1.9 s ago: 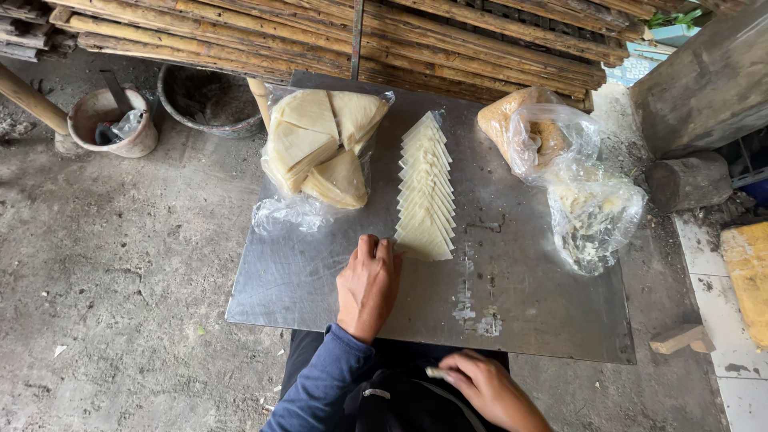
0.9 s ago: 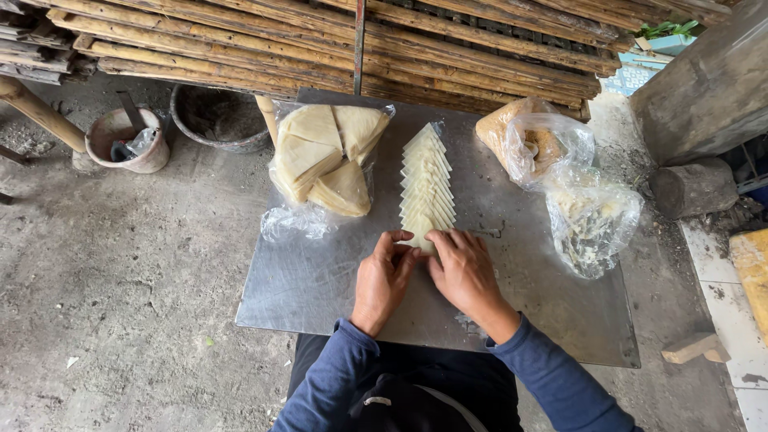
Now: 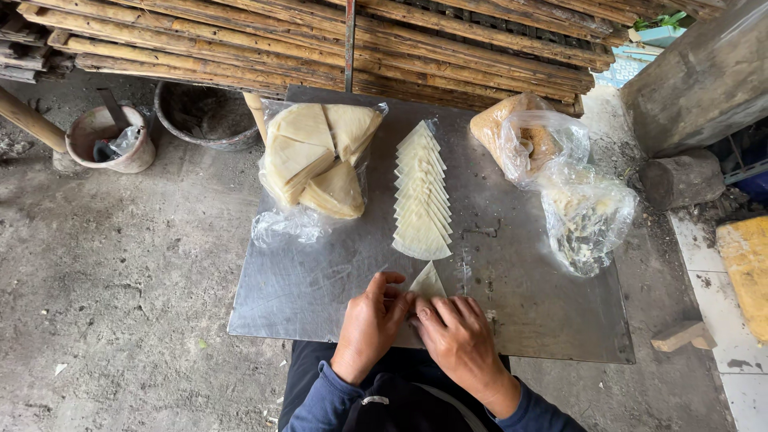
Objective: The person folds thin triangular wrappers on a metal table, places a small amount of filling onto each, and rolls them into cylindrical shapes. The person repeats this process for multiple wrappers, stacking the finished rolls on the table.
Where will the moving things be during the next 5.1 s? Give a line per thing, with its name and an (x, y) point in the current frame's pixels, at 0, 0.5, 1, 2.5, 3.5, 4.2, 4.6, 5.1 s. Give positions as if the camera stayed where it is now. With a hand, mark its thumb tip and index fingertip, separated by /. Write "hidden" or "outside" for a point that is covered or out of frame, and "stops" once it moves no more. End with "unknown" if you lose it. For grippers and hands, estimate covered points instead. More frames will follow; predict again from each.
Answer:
white plastic spoon: (527, 148) (527, 148) (530, 142) (565, 156) (436, 302) (436, 303) (435, 305) (503, 252)
left hand: (408, 295)/(399, 279) (408, 298)/(398, 287) (407, 298)/(399, 289) (403, 303)/(396, 294) stops
right hand: (418, 320)/(420, 301) (561, 165)/(556, 150) (535, 165)/(527, 154) (587, 168)/(582, 161) (467, 319)/(463, 310) (464, 321)/(461, 313) (462, 324)/(459, 314) (540, 278)/(537, 276)

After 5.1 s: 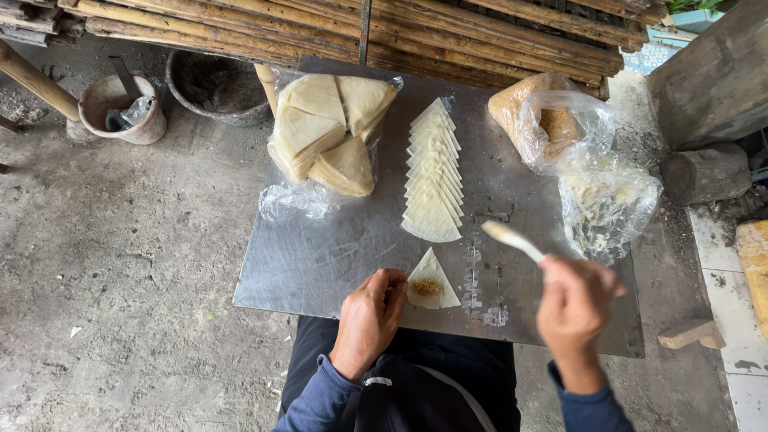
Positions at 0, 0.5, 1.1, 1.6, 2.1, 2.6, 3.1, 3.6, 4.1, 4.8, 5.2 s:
white plastic spoon: (516, 240) (552, 146) stops
thin triangular wrapper: (430, 284) (430, 283) (431, 281) (428, 274) (426, 272) (428, 274) (427, 272) stops
left hand: (404, 287)/(401, 280) (407, 290)/(404, 281) (419, 293)/(415, 284) (420, 298)/(417, 290) (418, 301)/(421, 288) (422, 309)/(422, 292) (424, 314)/(423, 289) (416, 285)/(420, 276) (420, 275)/(420, 268) (420, 286)/(420, 278) (422, 280)/(419, 275)
right hand: (552, 269)/(549, 267) (575, 149)/(577, 124) (458, 308)/(454, 295) (445, 301)/(441, 290) (432, 306)/(433, 293) (439, 309)/(434, 295) (440, 300)/(434, 291) (441, 286)/(438, 278) (435, 290)/(429, 282) (434, 293)/(436, 283) (431, 293)/(434, 277)

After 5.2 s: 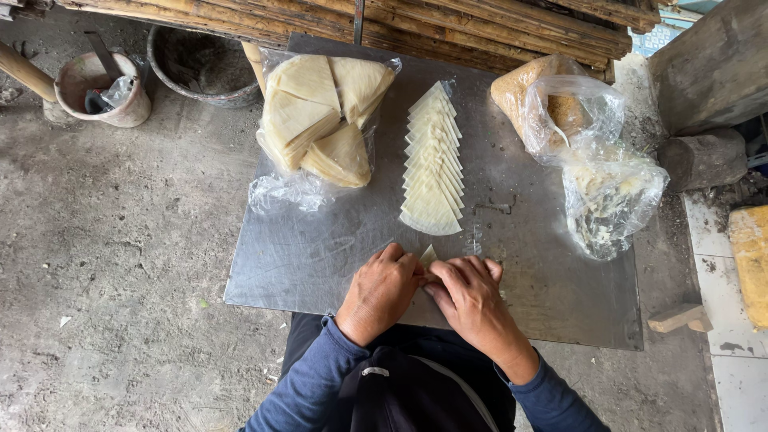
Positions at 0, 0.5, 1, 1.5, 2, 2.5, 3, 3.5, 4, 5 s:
thin triangular wrapper: (428, 264) (427, 262) (429, 264) (430, 262) (424, 262) (425, 242) (427, 246) (437, 297) (443, 347) hidden
left hand: (419, 277)/(415, 272) (419, 278)/(417, 269) (421, 274)/(418, 266) (422, 270)/(417, 264) (412, 260)/(416, 243) (405, 256)/(411, 242) (405, 256)/(410, 241) (442, 312)/(441, 288) (441, 367)/(433, 318) (418, 209)/(405, 205)
right hand: (428, 290)/(431, 274) (428, 286)/(429, 275) (431, 286)/(430, 272) (432, 275)/(434, 263) (433, 272)/(435, 257) (417, 267)/(435, 218) (435, 255)/(435, 238) (448, 304)/(437, 287) (459, 356)/(449, 350) (461, 311)/(458, 286)

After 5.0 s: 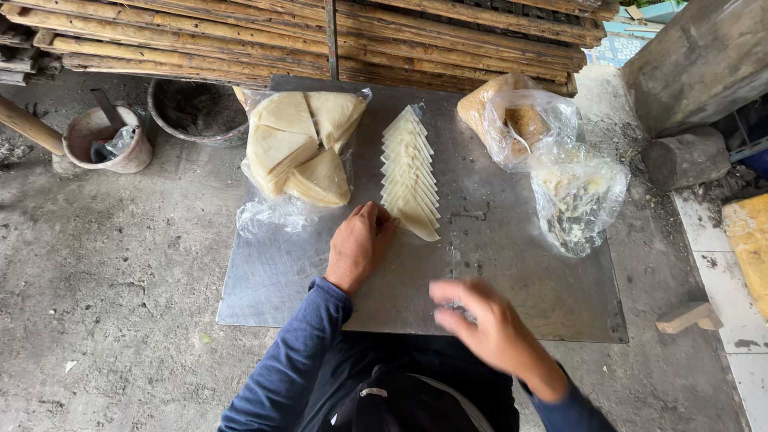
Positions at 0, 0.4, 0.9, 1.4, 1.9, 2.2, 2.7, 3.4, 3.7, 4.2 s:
white plastic spoon: (521, 142) (521, 142) (521, 142) (521, 142) (521, 142) (521, 142) (521, 142) (523, 139) (538, 137) (527, 134)
thin triangular wrapper: (415, 221) (415, 217) (410, 221) (412, 218) (439, 228) (421, 265) (427, 278) stops
left hand: (393, 223)/(382, 220) (397, 219)/(390, 218) (394, 220)/(391, 215) (389, 218)/(389, 214) (395, 242)/(398, 239) (400, 268)/(397, 260) (405, 281)/(399, 265) (404, 285)/(399, 273) stops
right hand: (438, 316)/(434, 292) (430, 210)/(428, 204) (407, 246)/(423, 226) (422, 218)/(424, 215) (441, 244)/(441, 237) (415, 296)/(409, 282) (529, 172)/(537, 161) (541, 153)/(542, 146) (562, 146)/(559, 145) (546, 145)/(545, 142)

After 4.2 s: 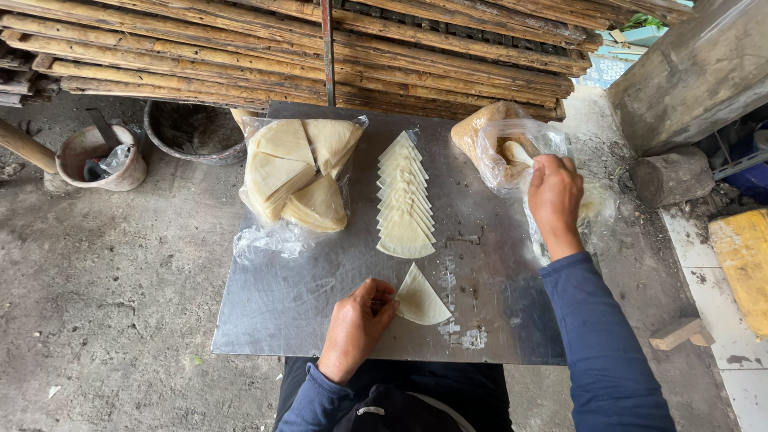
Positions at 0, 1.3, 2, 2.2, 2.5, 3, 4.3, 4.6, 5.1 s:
white plastic spoon: (520, 155) (432, 296) (428, 303) (434, 304) (454, 283) (514, 160) stops
thin triangular wrapper: (420, 300) (414, 299) (413, 300) (413, 301) (413, 299) (414, 300) (413, 285) stops
left hand: (397, 303)/(389, 291) (390, 304)/(382, 294) (390, 305)/(384, 294) (391, 305)/(385, 294) (392, 305)/(385, 294) (395, 306)/(389, 295) (405, 308)/(404, 299) (408, 322)/(407, 304) (402, 312)/(406, 299)
right hand: (538, 164)/(537, 161) (465, 307)/(463, 296) (458, 325)/(454, 313) (463, 323)/(460, 313) (486, 302)/(490, 294) (523, 172)/(522, 150) (422, 315)/(419, 302) (420, 326)/(419, 308) (415, 337)/(417, 310)

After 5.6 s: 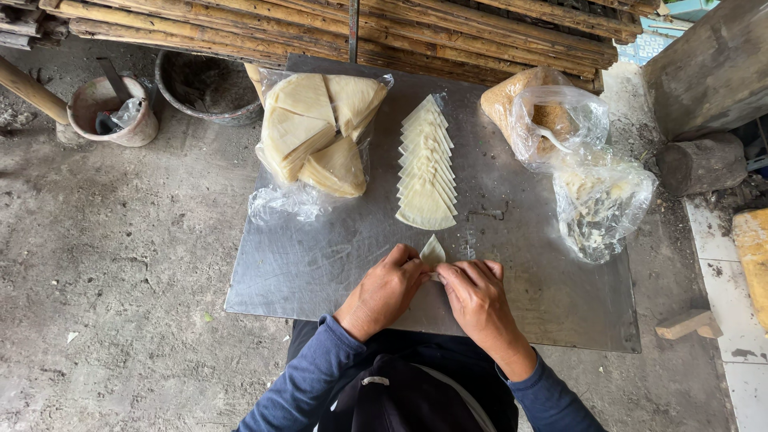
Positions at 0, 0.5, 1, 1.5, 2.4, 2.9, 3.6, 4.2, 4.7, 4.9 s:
thin triangular wrapper: (432, 258) (434, 255) (435, 254) (433, 254) (432, 250) (432, 248) (431, 273) (426, 283) (443, 251) (437, 249)
left hand: (428, 278)/(428, 266) (425, 264)/(424, 256) (426, 278)/(429, 266) (421, 265)/(419, 254) (423, 256)/(418, 246) (420, 256)/(421, 244) (418, 282)/(424, 268) (409, 270)/(414, 244) stops
right hand: (441, 277)/(439, 267) (442, 268)/(443, 258) (437, 277)/(436, 269) (437, 273)/(438, 266) (440, 264)/(439, 253) (442, 257)/(441, 245) (442, 291)/(440, 270) (417, 333)/(436, 284) (447, 271)/(450, 245) (444, 257)/(447, 246)

